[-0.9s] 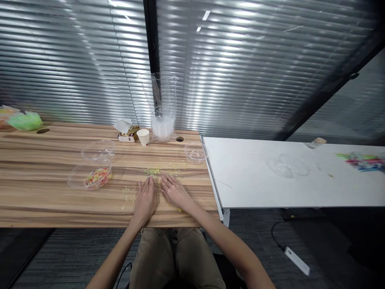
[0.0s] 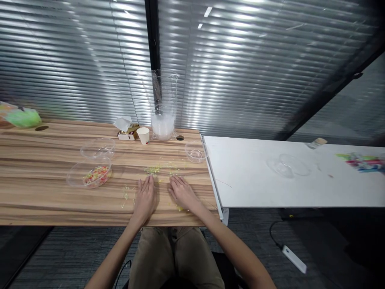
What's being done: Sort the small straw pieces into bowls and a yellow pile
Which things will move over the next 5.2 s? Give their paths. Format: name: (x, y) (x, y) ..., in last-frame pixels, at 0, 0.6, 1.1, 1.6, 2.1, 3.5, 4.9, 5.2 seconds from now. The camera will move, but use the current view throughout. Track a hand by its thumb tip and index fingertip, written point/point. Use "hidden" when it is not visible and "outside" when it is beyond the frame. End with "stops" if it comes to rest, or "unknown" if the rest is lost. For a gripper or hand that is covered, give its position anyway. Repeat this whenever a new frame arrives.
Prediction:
right hand: (170, 189)/(169, 180) (166, 185)/(165, 182) (160, 187)/(161, 176) (156, 191)/(157, 178) (155, 190)/(154, 181) (158, 200)/(155, 191) (169, 205)/(164, 200) (169, 204)/(164, 200)

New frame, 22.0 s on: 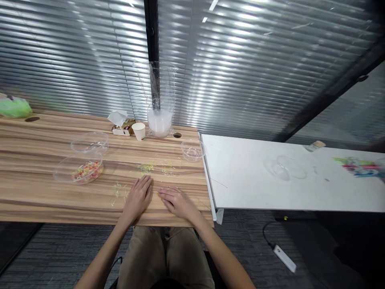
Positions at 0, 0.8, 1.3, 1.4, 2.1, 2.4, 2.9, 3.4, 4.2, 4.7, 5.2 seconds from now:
pile of yellow straw pieces: hidden hidden hidden hidden hidden (166, 199) (171, 204) (175, 204) stops
left hand: (151, 188)/(154, 180) (151, 188)/(154, 180) (151, 187)/(154, 180) (151, 187)/(154, 180) (151, 192)/(157, 183) (146, 196)/(152, 186) (164, 205)/(169, 190) (166, 212)/(170, 194) (166, 210)/(168, 190) (169, 209)/(172, 191) (167, 213)/(170, 193)
right hand: (163, 200)/(156, 196) (163, 200)/(157, 195) (164, 200)/(156, 195) (164, 200)/(156, 195) (166, 197)/(160, 197) (167, 197)/(161, 197) (172, 192)/(166, 191) (180, 186)/(174, 184) stops

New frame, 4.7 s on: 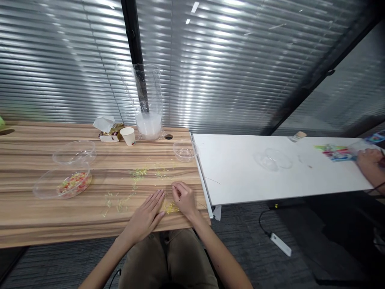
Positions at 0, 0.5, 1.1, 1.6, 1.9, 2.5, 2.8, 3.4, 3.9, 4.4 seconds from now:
right hand: (175, 187)/(169, 187) (174, 188)/(168, 188) (173, 188)/(168, 189) (172, 189)/(167, 191) (172, 190)/(167, 191) (171, 191)/(166, 191) stops

